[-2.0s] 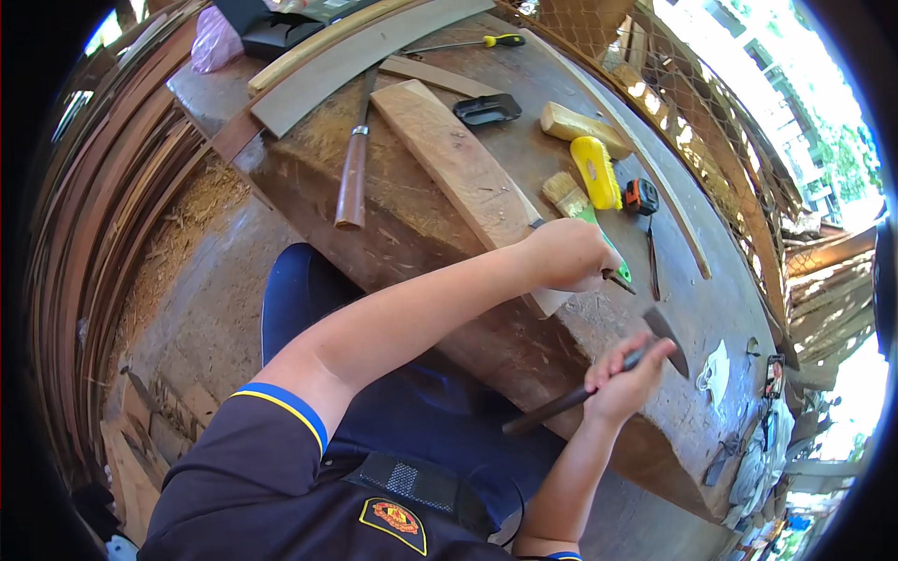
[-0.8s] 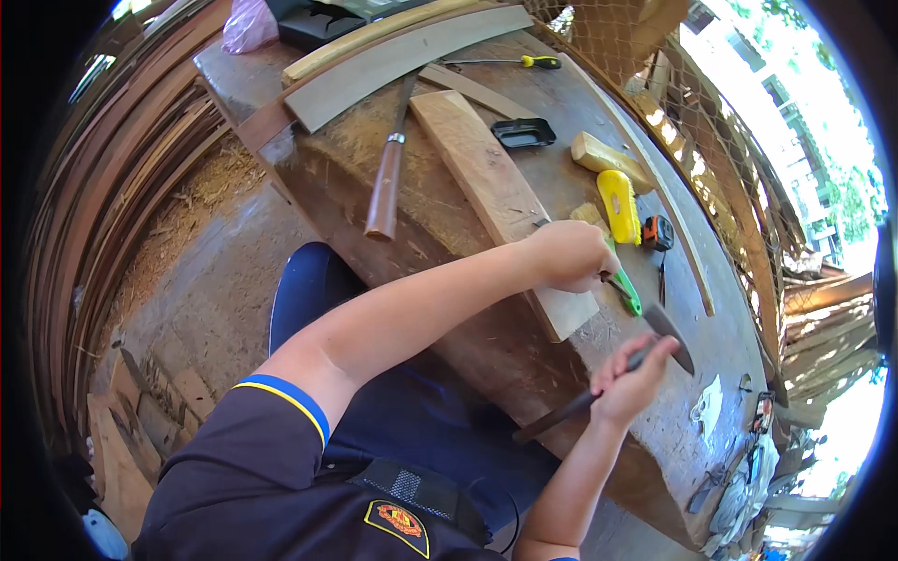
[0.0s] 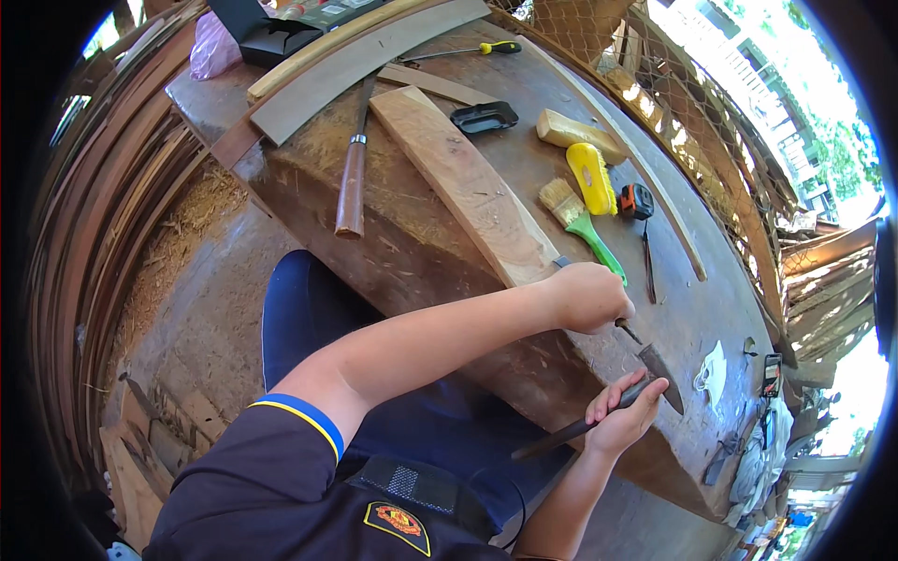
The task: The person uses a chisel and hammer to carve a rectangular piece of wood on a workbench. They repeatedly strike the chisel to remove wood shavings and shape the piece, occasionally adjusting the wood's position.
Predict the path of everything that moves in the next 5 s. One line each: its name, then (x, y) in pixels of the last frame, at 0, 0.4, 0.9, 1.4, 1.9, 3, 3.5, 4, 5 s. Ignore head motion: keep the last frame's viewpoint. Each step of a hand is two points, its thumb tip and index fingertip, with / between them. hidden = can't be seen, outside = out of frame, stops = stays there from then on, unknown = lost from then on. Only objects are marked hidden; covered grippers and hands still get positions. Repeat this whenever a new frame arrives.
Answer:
flat metal chisel: (598, 300) (606, 310) (596, 300) (596, 297) (590, 292) (580, 277) (501, 172) (542, 263) (605, 368)
dark-handled hammer: (606, 412) (623, 411) (600, 390) (603, 409) (603, 402) (587, 394) (617, 388) (610, 390) (617, 473)
rectangular wood block: (473, 196) (473, 196) (473, 196) (473, 196) (473, 196) (473, 196) (481, 192) (549, 269) (549, 269)
left hand: (603, 320)/(605, 320) (614, 328)/(612, 324) (605, 323)/(605, 317) (603, 315)/(605, 310) (599, 309)/(598, 308) (589, 294)/(586, 293) (534, 193)/(520, 186) (572, 283)/(566, 270) (626, 374)/(617, 373)
right hand: (670, 382)/(633, 377) (686, 398)/(647, 384) (663, 371)/(623, 366) (672, 386)/(634, 378) (674, 380)/(638, 374) (651, 361)/(612, 365) (681, 356)/(652, 355) (684, 362)/(657, 360) (681, 472)/(647, 458)

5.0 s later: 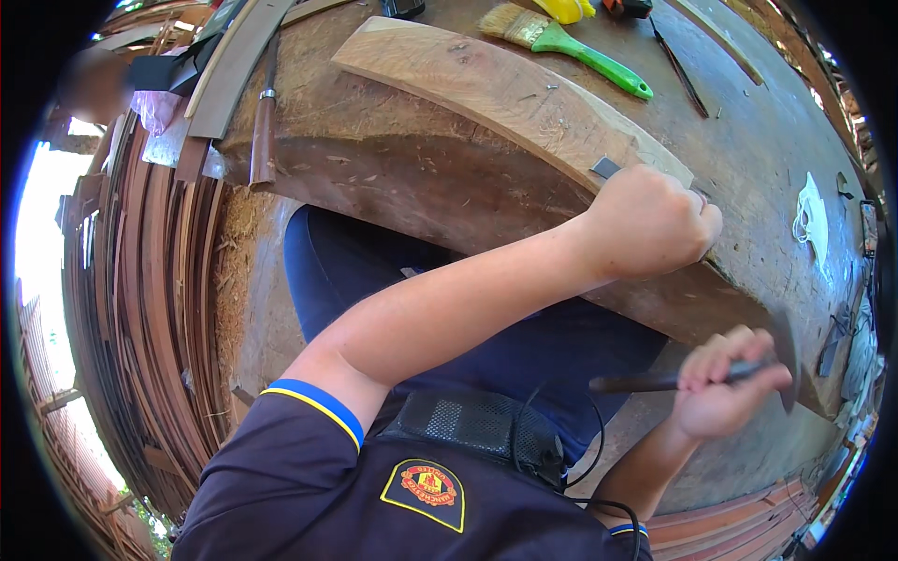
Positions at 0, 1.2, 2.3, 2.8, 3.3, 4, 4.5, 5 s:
flat metal chisel: (659, 219) (642, 194) (618, 162) (603, 154) (602, 156) (596, 151) (584, 144) (556, 118)
dark-handled hammer: (704, 377) (682, 356) (690, 339) (662, 326) (667, 318) (668, 304) (672, 321) (700, 280)
left hand: (692, 222)/(678, 223) (665, 190)/(656, 190) (642, 161)/(632, 160) (628, 154)/(619, 156) (623, 166)/(616, 164) (621, 169)/(611, 162) (613, 169)/(598, 155) (588, 120)/(577, 101)
right hand: (789, 377)/(743, 352) (793, 321)/(737, 311) (794, 310)/(734, 297) (752, 268)/(688, 280) (766, 281)/(708, 271) (765, 237)/(712, 240) (769, 254)/(716, 258) (779, 218)/(729, 224)

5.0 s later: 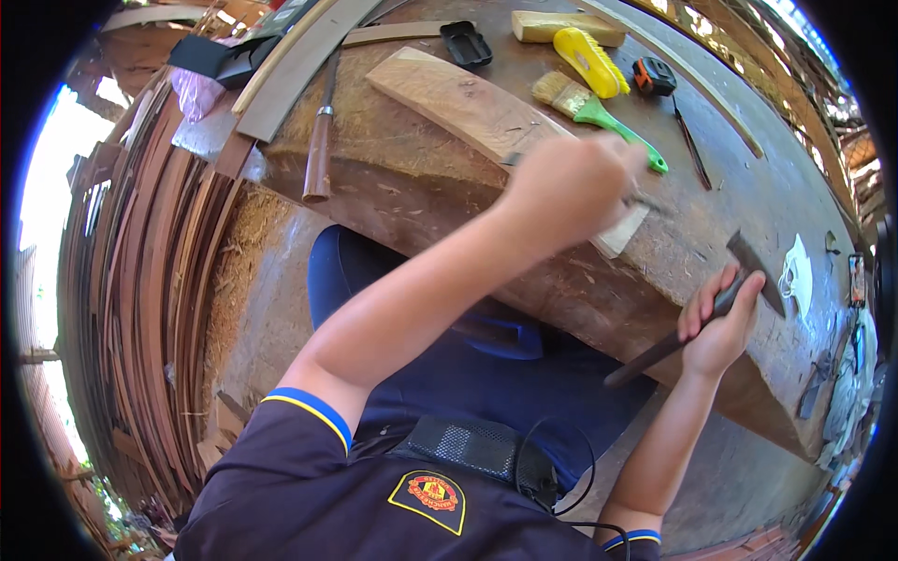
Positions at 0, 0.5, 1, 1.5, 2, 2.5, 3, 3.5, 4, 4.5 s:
flat metal chisel: (589, 184) (507, 147) (522, 148) (502, 213) (625, 207) (660, 241) (656, 217) (654, 223) (650, 224) (645, 217)
dark-handled hammer: (693, 328) (686, 312) (693, 297) (689, 309) (692, 307) (700, 327) (708, 367) (699, 363) (687, 350) (694, 360)
left hand: (616, 188)/(609, 171) (531, 161)/(515, 154) (526, 163)/(506, 163) (569, 227)/(530, 217) (656, 229)/(637, 229) (704, 280)/(677, 249) (695, 255)/(677, 225) (700, 243)/(674, 232) (697, 241)/(672, 231) (691, 235)/(668, 225)
right hand: (763, 277)/(721, 282) (762, 253)/(731, 260) (752, 251)/(717, 258) (758, 253)/(724, 260) (758, 249)/(726, 257) (774, 282)/(736, 265) (784, 318)/(748, 295) (776, 312)/(735, 294) (773, 299)/(730, 292) (773, 305)/(736, 294)

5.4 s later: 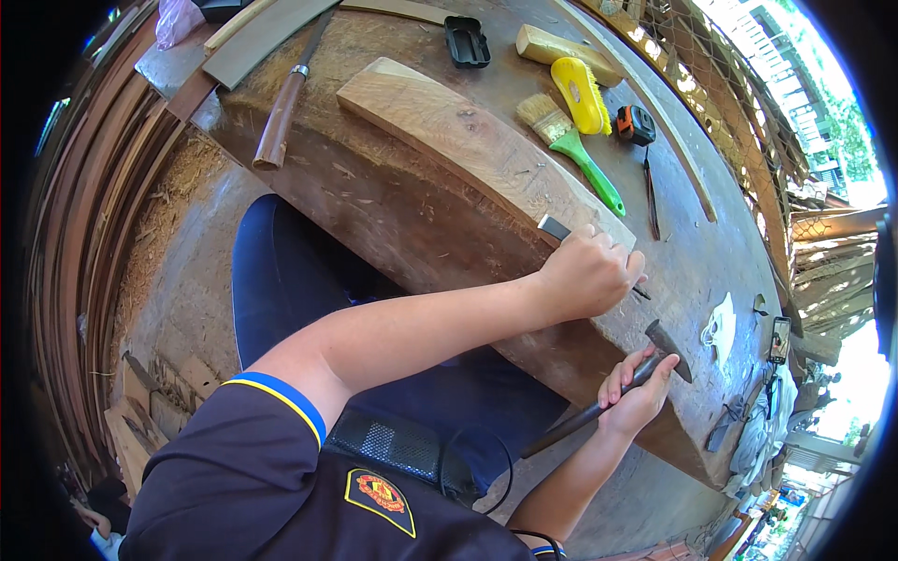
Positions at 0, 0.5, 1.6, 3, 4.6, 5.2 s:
flat metal chisel: (595, 258) (591, 262) (574, 249) (560, 216) (571, 229) (559, 223)
dark-handled hammer: (606, 403) (612, 387) (595, 385) (589, 368) (602, 372) (584, 367)
left hand: (635, 282)/(616, 271) (633, 286)/(614, 275) (613, 272)/(598, 263) (590, 236)/(585, 225) (595, 241)/(589, 238) (590, 228)/(580, 225)
right hand: (686, 364)/(654, 349) (698, 359)/(666, 344) (672, 336)/(634, 331) (669, 322)/(633, 318) (699, 351)/(648, 341) (672, 328)/(633, 316)

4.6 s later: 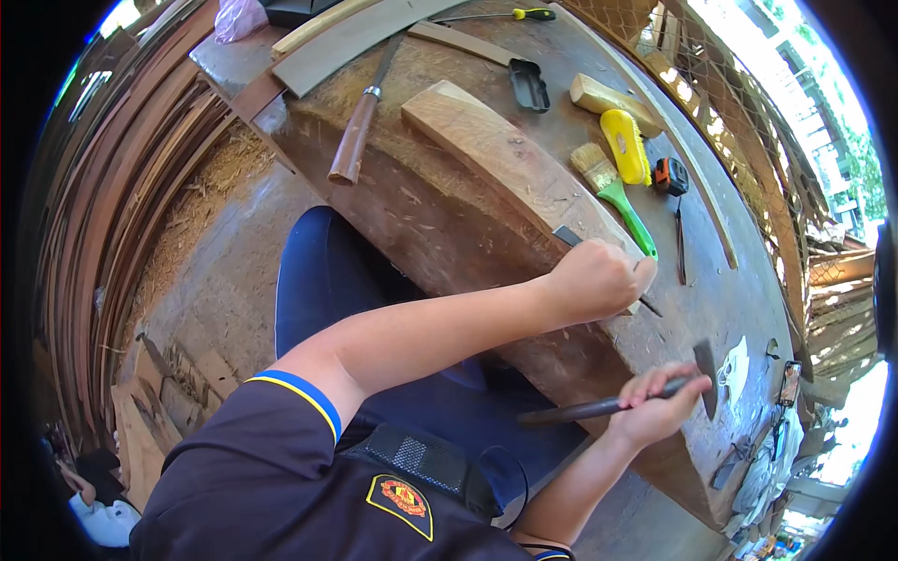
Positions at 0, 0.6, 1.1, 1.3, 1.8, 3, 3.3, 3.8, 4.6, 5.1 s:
flat metal chisel: (608, 271) (598, 264) (583, 249) (593, 248) (607, 262) (584, 229) (576, 223) (562, 216) (635, 347) (634, 351)
dark-handled hammer: (626, 403) (611, 397) (595, 385) (608, 399) (622, 391) (618, 363) (607, 359) (604, 302) (652, 419) (625, 452)
left hand: (629, 283)/(624, 280) (625, 271)/(616, 268) (611, 257)/(601, 254) (620, 259)/(612, 255) (628, 268)/(622, 265) (603, 245)/(604, 234) (600, 236)/(601, 228) (585, 234)/(583, 224) (656, 362)/(652, 359) (657, 363)/(650, 361)
right hand: (714, 385)/(669, 375) (692, 364)/(657, 353) (667, 334)/(628, 337) (690, 363)/(656, 350) (698, 354)/(662, 346) (696, 317)/(656, 315) (689, 317)/(649, 313) (688, 251)/(654, 250) (720, 391)/(690, 381) (696, 431)/(667, 417)

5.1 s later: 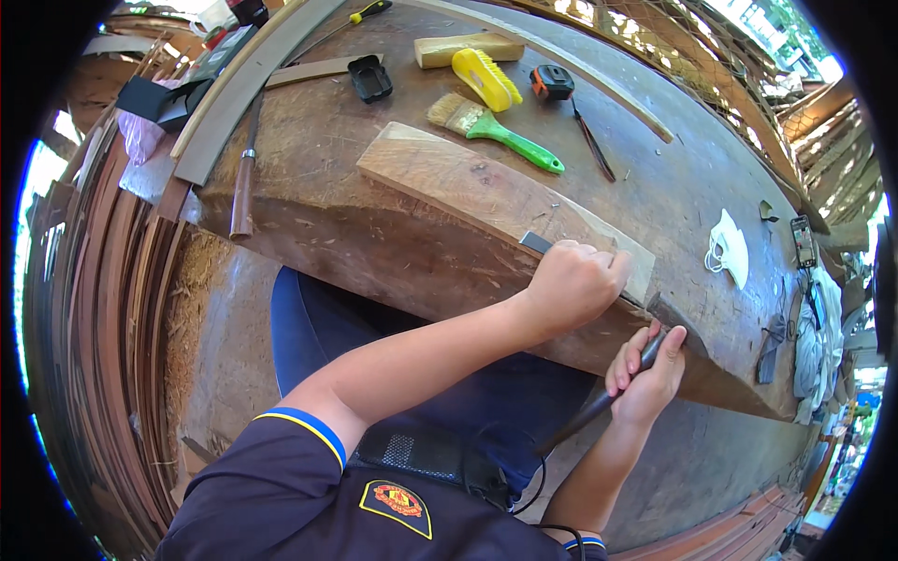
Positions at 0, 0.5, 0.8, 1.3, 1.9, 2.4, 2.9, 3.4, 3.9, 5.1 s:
flat metal chisel: (584, 272) (582, 272) (565, 266) (560, 258) (562, 251) (544, 239) (561, 232) (593, 244) (579, 238) (595, 224)
dark-handled hammer: (617, 384) (627, 395) (625, 387) (609, 378) (615, 380) (589, 372) (605, 373) (629, 368) (631, 376) (643, 363)
left hand: (617, 275)/(606, 275) (615, 279)/(609, 275) (590, 273)/(592, 273) (586, 260)/(589, 259) (588, 255)/(589, 251) (577, 244)/(571, 240) (589, 242)/(586, 238) (618, 246)/(610, 245) (605, 242)/(599, 242) (616, 233)/(609, 232)
right hand: (693, 333)/(653, 329) (706, 352)/(664, 341) (680, 340)/(644, 344) (677, 335)/(630, 346) (699, 339)/(655, 337) (667, 307)/(620, 314) (688, 315)/(636, 325) (700, 309)/(661, 309) (710, 307)/(667, 311) (723, 297)/(686, 295)

